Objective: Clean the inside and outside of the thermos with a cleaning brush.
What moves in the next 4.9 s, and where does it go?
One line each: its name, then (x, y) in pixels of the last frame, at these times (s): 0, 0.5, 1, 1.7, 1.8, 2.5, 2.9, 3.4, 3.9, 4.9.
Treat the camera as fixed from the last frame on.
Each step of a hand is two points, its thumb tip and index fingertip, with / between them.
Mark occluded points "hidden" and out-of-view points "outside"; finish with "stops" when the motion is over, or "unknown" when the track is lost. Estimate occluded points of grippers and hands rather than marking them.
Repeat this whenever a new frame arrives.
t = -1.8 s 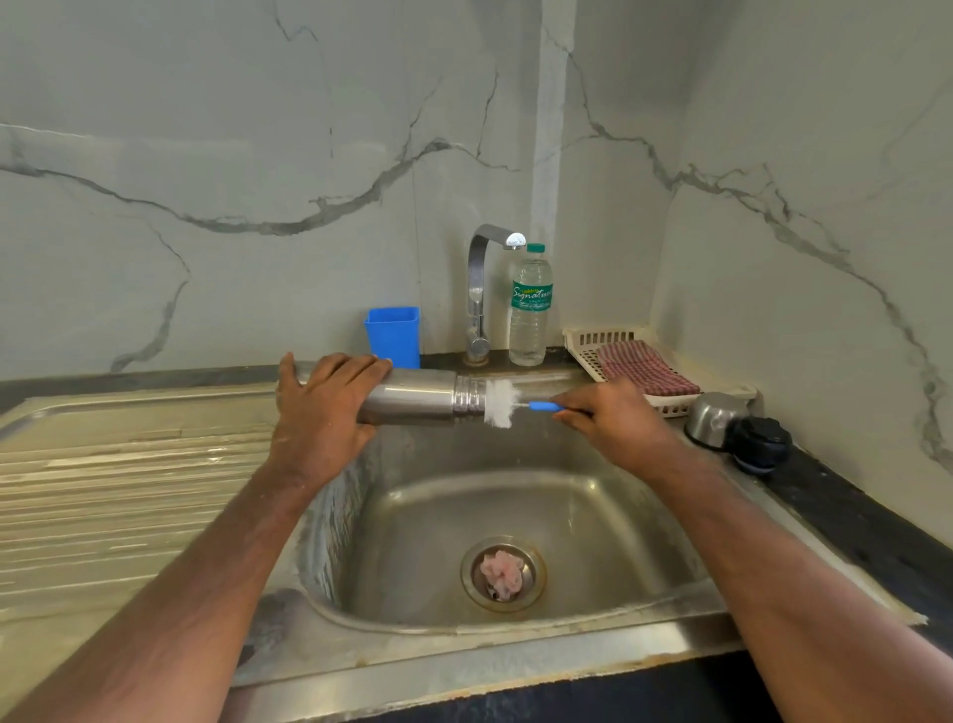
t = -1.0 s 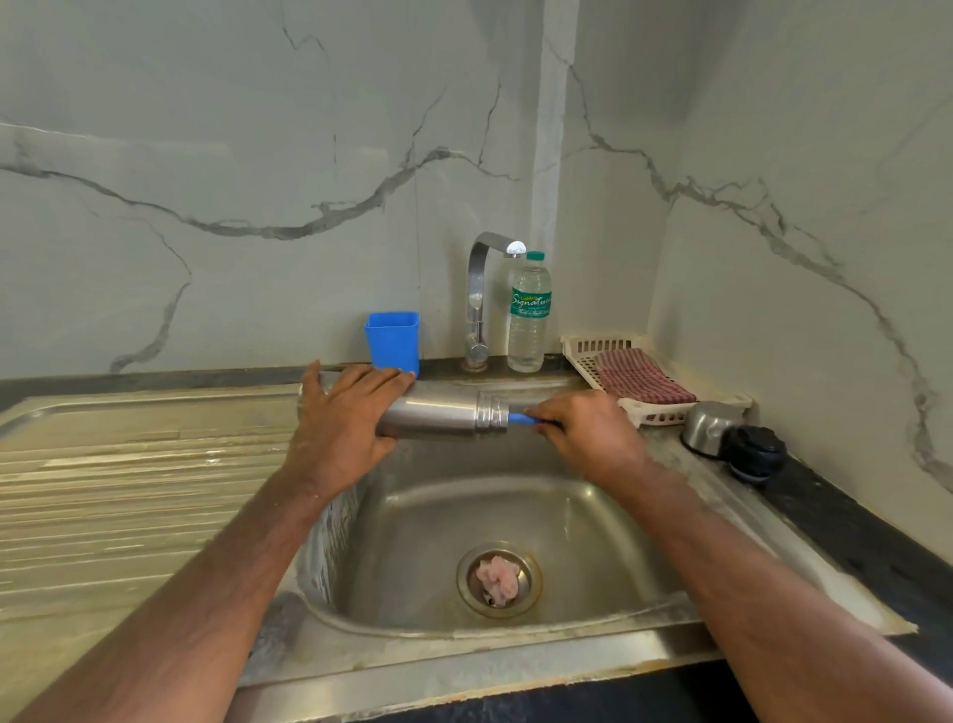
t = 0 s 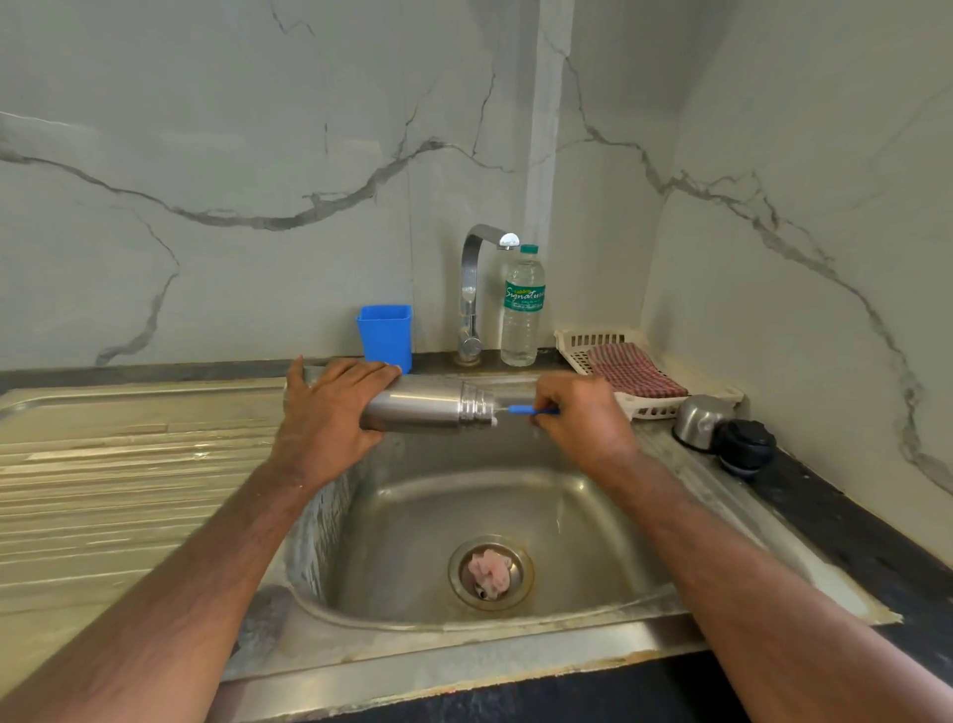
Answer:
stainless steel thermos: (398, 401) (397, 389) (372, 388) (384, 390) (396, 402) (400, 396) (377, 401) (389, 378) stops
blue and white bottle brush: (506, 410) (506, 397) (484, 396) (496, 406) (505, 424) (508, 417) (489, 398) (504, 401) (502, 419) (507, 415)
left hand: (378, 437)/(391, 373) (374, 419)/(387, 359) (356, 426)/(368, 364) (363, 421)/(388, 365) (376, 433)/(399, 376) (380, 427)/(402, 373) (368, 438)/(381, 374) (365, 409)/(394, 353) (360, 396)/(393, 349) (357, 402)/(395, 352)
right hand: (535, 419)/(539, 419) (536, 398)/(539, 400) (534, 404)/(548, 407) (549, 410)/(552, 420) (533, 428)/(530, 425) (529, 419)/(550, 445) (517, 395)/(533, 400) (523, 404)/(543, 425) (515, 412)/(534, 450) (516, 423)/(523, 443)

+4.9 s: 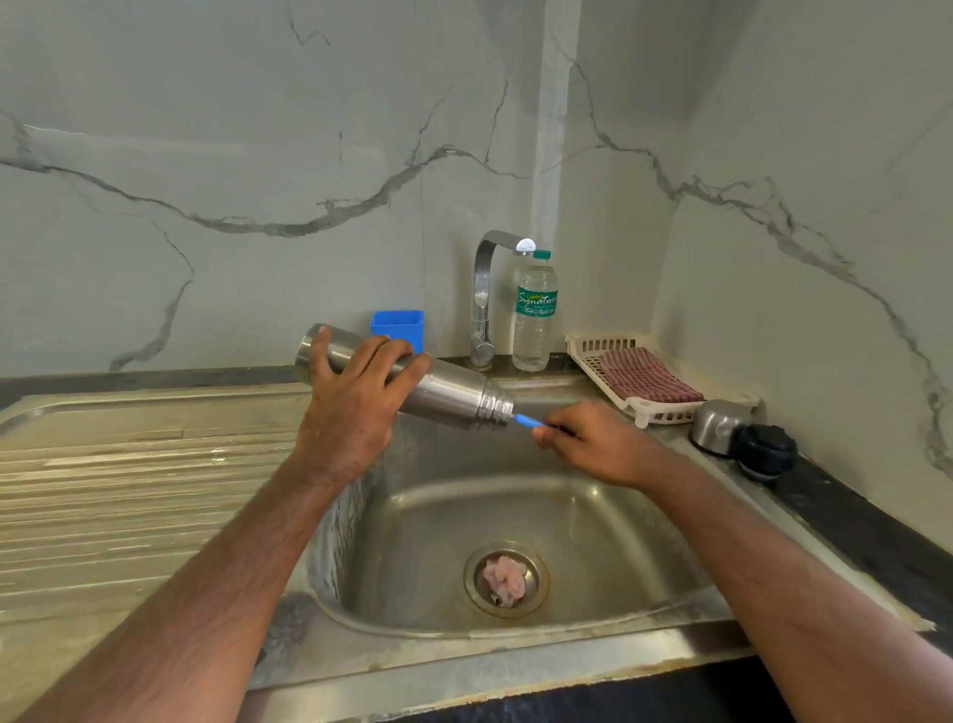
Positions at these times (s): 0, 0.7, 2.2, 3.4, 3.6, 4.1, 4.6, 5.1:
stainless steel thermos: (410, 382) (413, 391) (415, 388) (416, 396) (400, 389) (420, 406) (415, 401) (406, 397)
blue and white bottle brush: (524, 420) (526, 396) (537, 398) (529, 410) (521, 398) (534, 411) (526, 416) (519, 404)
left hand: (374, 408)/(413, 358) (401, 437)/(419, 364) (401, 430)/(405, 359) (388, 434)/(417, 367) (378, 427)/(398, 364) (406, 448)/(419, 379) (395, 436)/(418, 377) (384, 435)/(408, 371)
right hand: (534, 429)/(541, 449) (569, 397)/(569, 389) (548, 406)/(579, 404) (545, 412)/(540, 414) (575, 402)/(571, 399) (572, 414)/(570, 417) (537, 419)/(545, 426) (532, 408)/(538, 403)

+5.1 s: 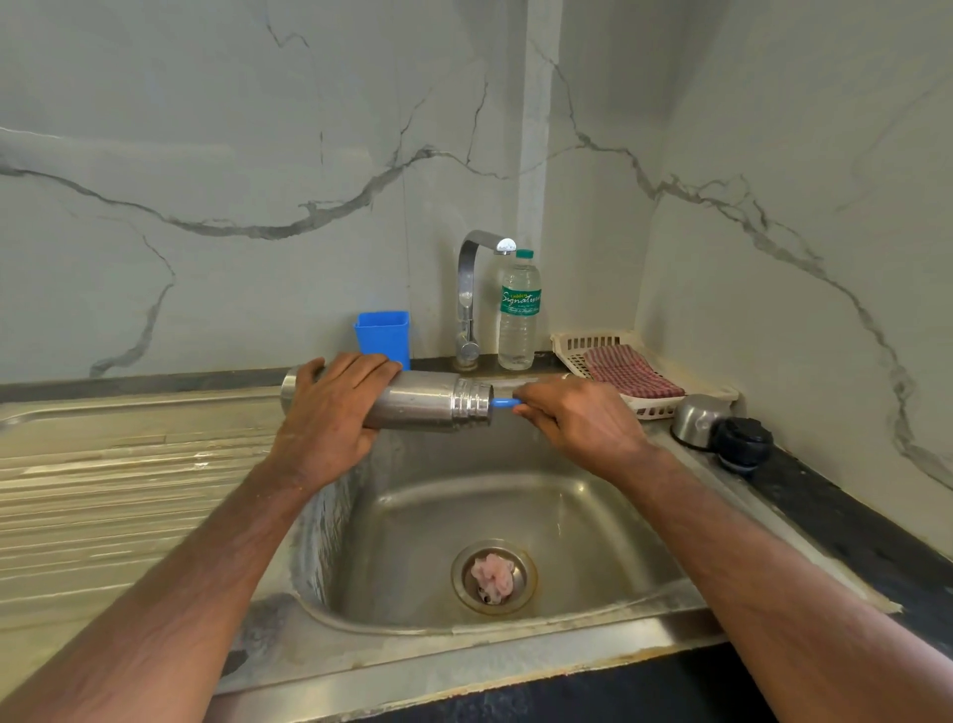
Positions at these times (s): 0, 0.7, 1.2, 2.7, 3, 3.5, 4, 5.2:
stainless steel thermos: (390, 398) (398, 382) (398, 384) (394, 394) (402, 378) (386, 378) (387, 388) (360, 390)
left hand: (369, 436)/(392, 372) (372, 403)/(402, 350) (370, 408)/(406, 354) (372, 433)/(397, 364) (375, 403)/(406, 348) (355, 404)/(392, 346) (365, 425)/(398, 357) (335, 428)/(372, 360)
right hand: (515, 406)/(521, 401) (520, 405)/(538, 427) (517, 406)/(522, 437) (504, 394)/(522, 399) (521, 401)/(518, 426) (501, 390)/(515, 393) (504, 400)/(507, 399) (539, 413)/(550, 428)

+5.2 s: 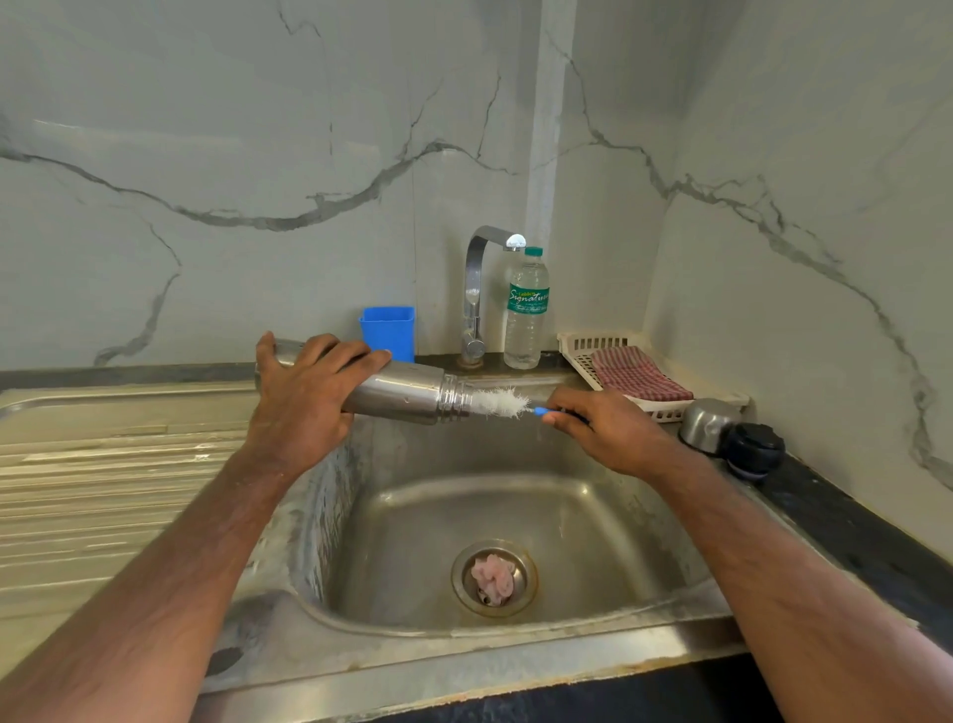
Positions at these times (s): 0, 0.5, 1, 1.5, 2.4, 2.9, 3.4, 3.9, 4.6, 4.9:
stainless steel thermos: (363, 385) (370, 394) (336, 387) (329, 388) (380, 405) (386, 402) (380, 398) (404, 419) (382, 404) (396, 408)
blue and white bottle brush: (505, 404) (510, 420) (526, 420) (526, 420) (510, 361) (509, 368) (520, 377) (510, 380) (517, 383) (503, 379)
left hand: (337, 422)/(376, 355) (339, 433)/(378, 365) (303, 426)/(340, 362) (291, 431)/(331, 364) (416, 413)/(385, 380) (420, 408)/(386, 377) (412, 403)/(384, 380) (428, 420)/(405, 399) (403, 392)/(380, 385) (418, 406)/(397, 389)
right hand: (544, 413)/(555, 429) (553, 426)/(566, 453) (580, 426)/(596, 457) (581, 427)/(612, 459) (557, 407)/(552, 410) (552, 409)/(543, 406) (563, 417)/(568, 421) (549, 412)/(540, 428) (555, 414)/(551, 437) (540, 408)/(535, 431)

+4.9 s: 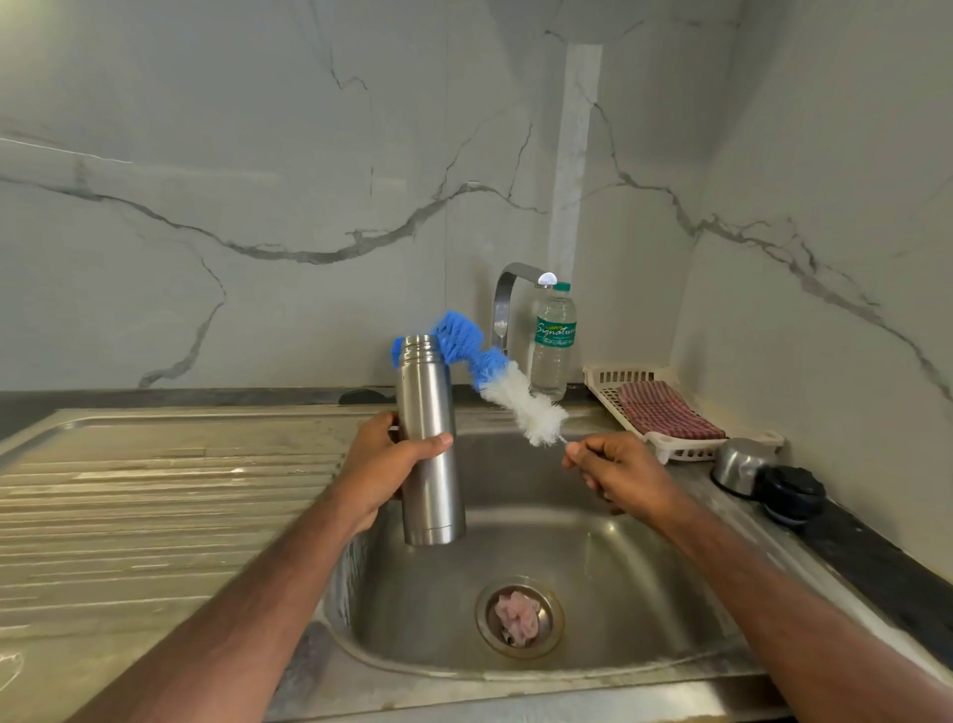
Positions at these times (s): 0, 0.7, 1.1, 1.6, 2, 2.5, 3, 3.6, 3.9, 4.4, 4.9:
stainless steel thermos: (427, 440) (421, 444) (431, 441) (415, 402) (403, 397) (396, 394) (391, 391) (404, 400) (430, 396) (444, 399) (439, 402)
blue and white bottle brush: (533, 413) (530, 413) (525, 418) (511, 429) (517, 433) (529, 437) (539, 439) (518, 435) (535, 418) stops
left hand: (449, 438)/(428, 420) (445, 441)/(420, 421) (448, 431)/(431, 422) (426, 395)/(419, 390) (421, 396)/(406, 385) (417, 395)/(401, 386) (415, 386)/(397, 380) (427, 396)/(408, 387) (448, 394)/(429, 385) (459, 398)/(442, 386) (455, 401)/(439, 391)
right hand: (570, 443)/(564, 467) (565, 444)/(559, 468) (563, 446)/(559, 475) (545, 458)/(551, 491) (563, 460)/(584, 490) (570, 464)/(591, 492) (579, 466)/(600, 492) (554, 466)/(572, 492) (567, 449)/(585, 478) stops

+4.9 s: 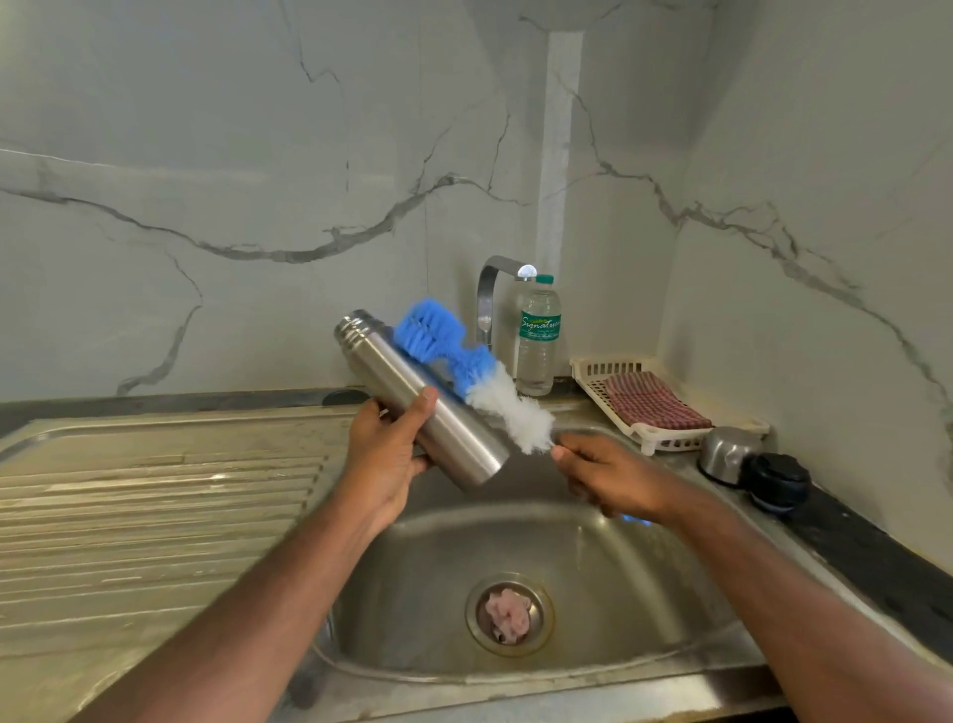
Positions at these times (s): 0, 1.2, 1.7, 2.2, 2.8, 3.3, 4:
stainless steel thermos: (420, 400) (350, 400) (371, 409) (385, 408) (413, 417) (418, 419) (389, 393)
blue and white bottle brush: (520, 417) (492, 433) (498, 436) (490, 429) (475, 404) (476, 403) (504, 417)
left hand: (435, 399)/(420, 388) (381, 387)/(359, 380) (388, 395)/(375, 386) (398, 396)/(380, 384) (440, 403)/(415, 383) (437, 413)/(418, 391) (394, 387)/(394, 374)
right hand: (552, 448)/(573, 476) (534, 459)/(542, 490) (536, 470)/(549, 496) (525, 463)/(537, 491) (506, 445)/(518, 474) (507, 444)/(522, 471) (537, 452)/(556, 476)

